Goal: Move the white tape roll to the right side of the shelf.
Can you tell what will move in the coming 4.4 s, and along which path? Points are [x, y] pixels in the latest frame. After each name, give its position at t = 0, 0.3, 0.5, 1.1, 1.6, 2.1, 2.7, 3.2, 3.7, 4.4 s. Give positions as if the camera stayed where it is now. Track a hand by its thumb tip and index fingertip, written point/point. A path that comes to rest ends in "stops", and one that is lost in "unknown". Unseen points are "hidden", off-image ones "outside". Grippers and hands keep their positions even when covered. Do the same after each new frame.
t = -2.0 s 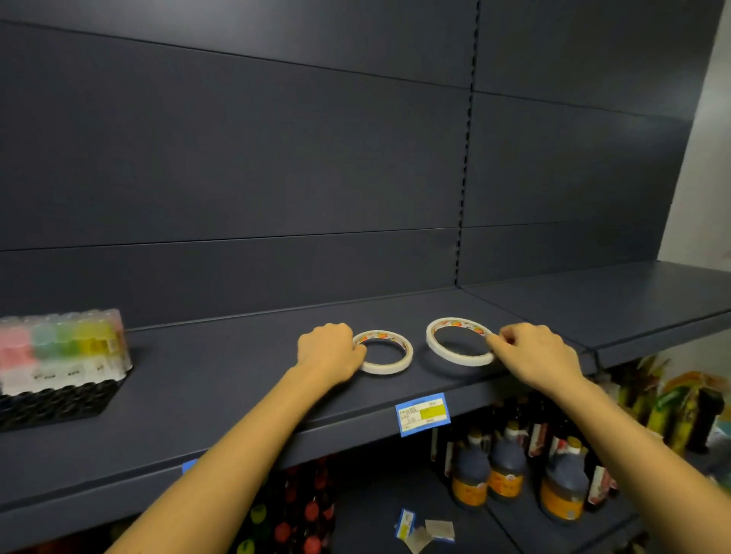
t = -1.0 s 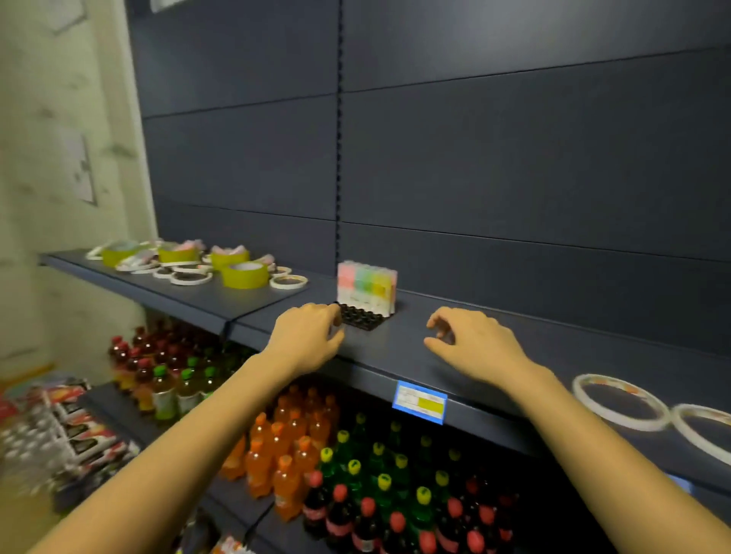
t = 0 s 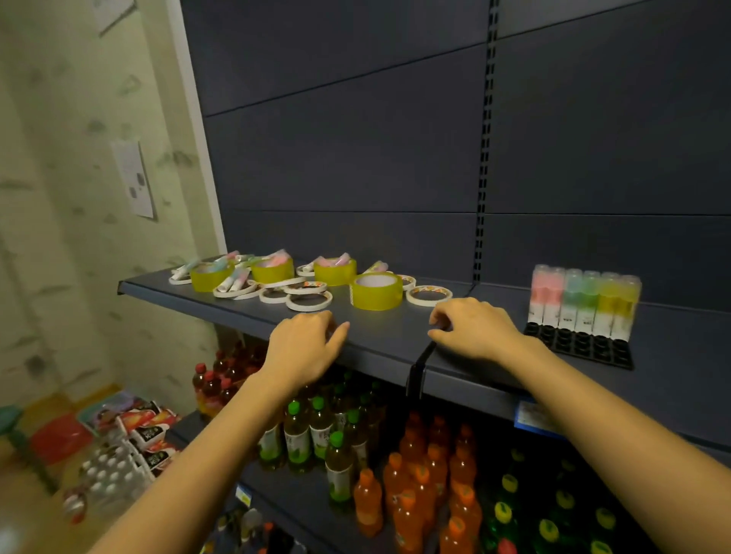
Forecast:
wide yellow tape roll: [376, 291] [376, 291] [376, 291] [376, 293] [407, 280] [584, 335] outside outside outside outside
thin white tape roll: [428, 296] [428, 296] [428, 296] [437, 288] [483, 302] outside outside outside outside hidden
left hand: [349, 318]/[334, 327] [351, 281]/[337, 290] [357, 267]/[337, 283] [360, 280]/[349, 284] [389, 261]/[376, 271] [550, 302]/[520, 311] outside outside outside [576, 362]/[537, 348]
right hand: [426, 326]/[428, 320] [438, 283]/[449, 286] [440, 279]/[463, 291] [449, 276]/[470, 280] [502, 293]/[530, 311] outside unknown

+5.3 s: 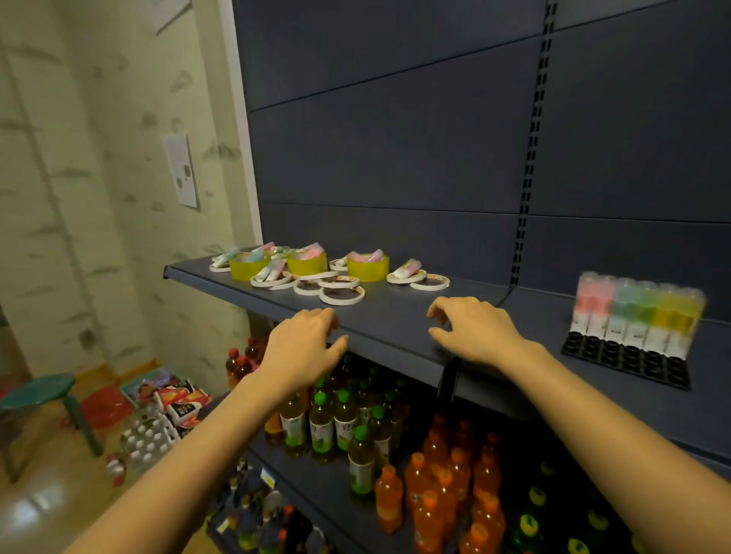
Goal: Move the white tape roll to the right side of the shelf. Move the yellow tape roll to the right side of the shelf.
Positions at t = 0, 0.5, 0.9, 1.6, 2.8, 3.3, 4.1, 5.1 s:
yellow highlighter pen: [402, 270] [402, 270] [402, 270] [401, 269] [483, 248] [574, 294] hidden hidden
pink highlighter pen: [410, 270] [410, 270] [410, 270] [412, 265] [526, 260] [619, 302] [603, 316] [598, 314]
left hand: [350, 327]/[339, 318] [363, 267]/[355, 268] [376, 254]/[369, 259] [397, 246]/[396, 247] [483, 236]/[482, 229] [583, 283]/[574, 266] [606, 289]/[596, 279] [486, 279]/[488, 281]
right hand: [427, 321]/[424, 309] [421, 274]/[425, 271] [399, 268]/[421, 265] [413, 255]/[420, 248] [526, 245]/[536, 231] [622, 287]/[629, 270] [601, 297]/[618, 285] [538, 228]/[545, 244]

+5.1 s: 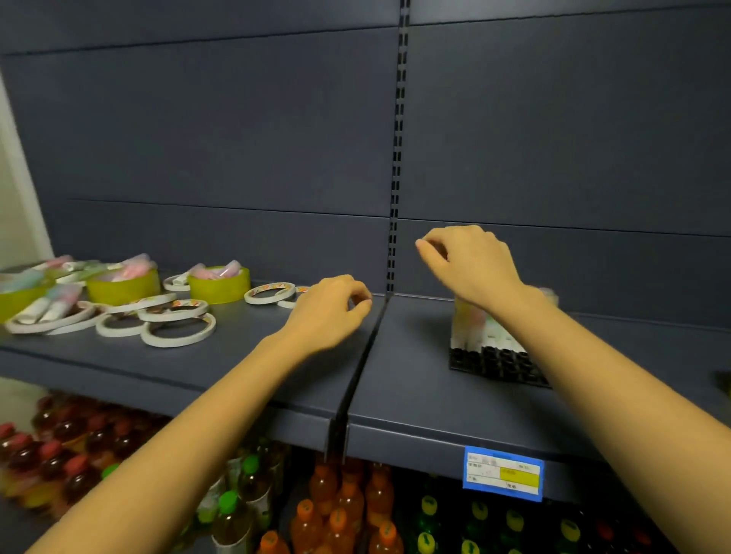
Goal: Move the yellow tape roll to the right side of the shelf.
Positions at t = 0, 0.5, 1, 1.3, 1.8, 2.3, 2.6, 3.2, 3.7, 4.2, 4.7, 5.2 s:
thin white tape roll: [270, 292] [270, 292] [270, 292] [294, 303] [308, 289] [461, 347] [674, 437] outside outside outside stops
thin white tape roll: [295, 297] [295, 297] [295, 297] [315, 299] [336, 309] [538, 392] outside outside outside outside stops
left hand: [369, 296]/[370, 297] [236, 280]/[225, 295] [240, 273]/[229, 284] [269, 294]/[259, 303] [290, 279]/[270, 288] [436, 326]/[400, 341] [625, 401]/[575, 412] outside outside outside [728, 376]/[670, 349] [402, 444]/[354, 411]
right hand: [420, 235]/[426, 252] [312, 276]/[328, 284] [315, 285]/[333, 292] [329, 286]/[352, 296] [359, 296]/[375, 311] [568, 369]/[613, 404] outside outside outside outside outside [543, 420]/[505, 370]

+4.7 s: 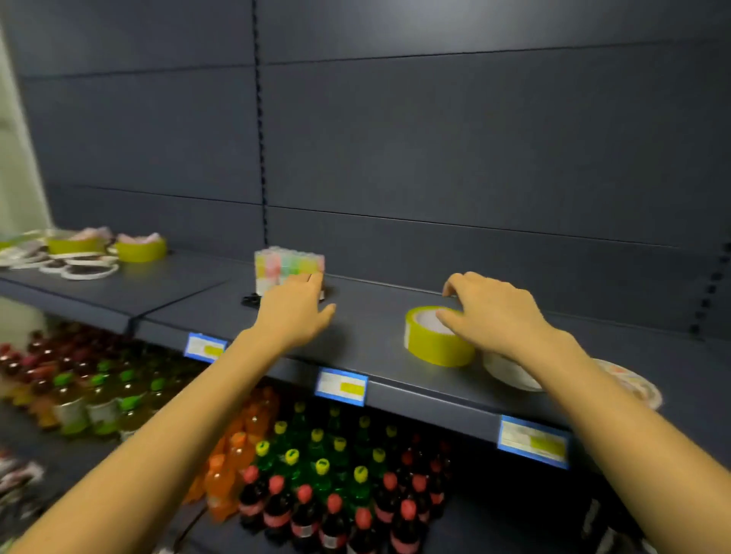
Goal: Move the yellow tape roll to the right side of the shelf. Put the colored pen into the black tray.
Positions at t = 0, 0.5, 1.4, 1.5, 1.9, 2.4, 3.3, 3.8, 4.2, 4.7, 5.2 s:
thin white tape roll: [89, 271] [89, 271] [89, 271] [89, 271] [89, 271] [89, 272] [183, 286] [269, 333] [388, 360] [504, 334] [524, 349]
thin white tape roll: [94, 262] [94, 262] [94, 262] [94, 262] [98, 263] [114, 240] [210, 290] [308, 371] [457, 452] [595, 391] [614, 367]
left hand: [334, 299]/[317, 284] [109, 309]/[97, 294] [20, 271]/[17, 277] [31, 264]/[29, 272] [48, 260]/[42, 271] [81, 263]/[58, 268] [181, 271]/[169, 280] [276, 314]/[240, 319] [382, 332]/[359, 344] [489, 312]/[473, 320] [509, 326]/[492, 325]
right hand: [433, 301]/[442, 284] [194, 307]/[202, 286] [99, 257]/[116, 263] [100, 252]/[125, 258] [104, 255]/[129, 251] [122, 228]/[149, 238] [238, 284]/[249, 314] [362, 363]/[364, 423] [531, 455]/[548, 551] [657, 387]/[678, 445] [659, 354]/[687, 403]

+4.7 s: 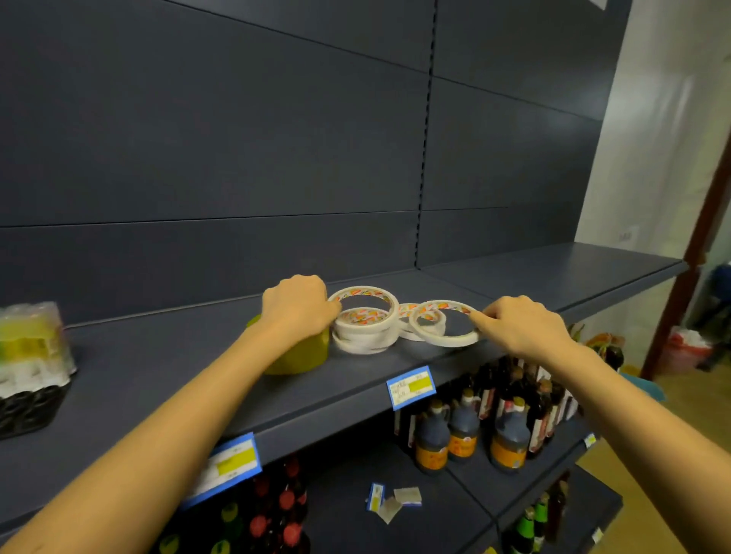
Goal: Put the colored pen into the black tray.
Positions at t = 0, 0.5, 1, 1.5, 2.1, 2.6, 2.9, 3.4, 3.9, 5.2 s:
thin white tape roll: [445, 323] [426, 304] [423, 314] stops
left hand: [336, 295]/[319, 309] [346, 302]/[331, 306] [323, 277]/[307, 280] [115, 384]/[73, 390] unknown
right hand: [464, 304]/[481, 334] [440, 283]/[457, 308] [416, 271]/[433, 278] [211, 338]/[211, 334] outside unknown

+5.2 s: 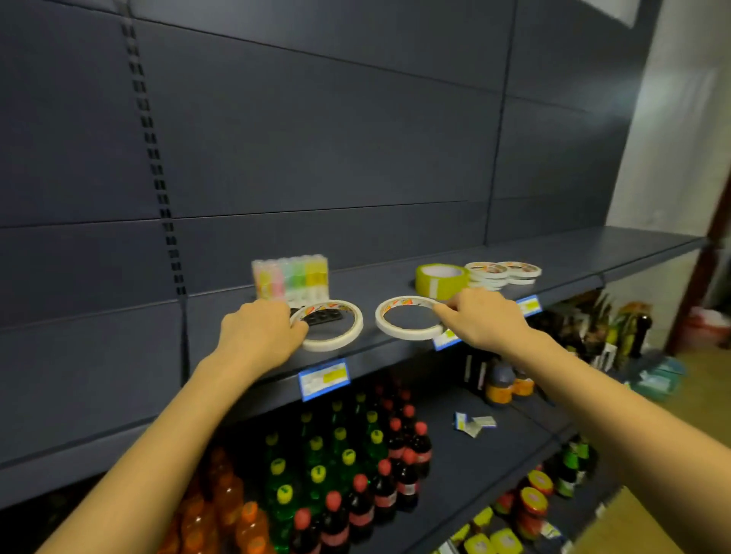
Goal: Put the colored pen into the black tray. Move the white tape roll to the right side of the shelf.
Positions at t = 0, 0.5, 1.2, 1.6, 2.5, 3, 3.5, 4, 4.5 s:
thin white tape roll: [327, 324] [475, 291] [495, 260] [497, 263] [514, 257] hidden hidden hidden hidden
thin white tape roll: [411, 318] [553, 303] [553, 261] [526, 261] hidden hidden hidden hidden hidden
left hand: [300, 311]/[278, 334] [453, 277]/[437, 288] [476, 253]/[467, 262] [475, 249]/[458, 248] [375, 307]/[348, 309] [135, 427]/[80, 437] outside outside outside
right hand: [430, 300]/[457, 329] [568, 288]/[594, 319] [566, 253]/[574, 271] [532, 251]/[538, 265] [412, 288]/[392, 279] [214, 364]/[183, 354] outside outside outside

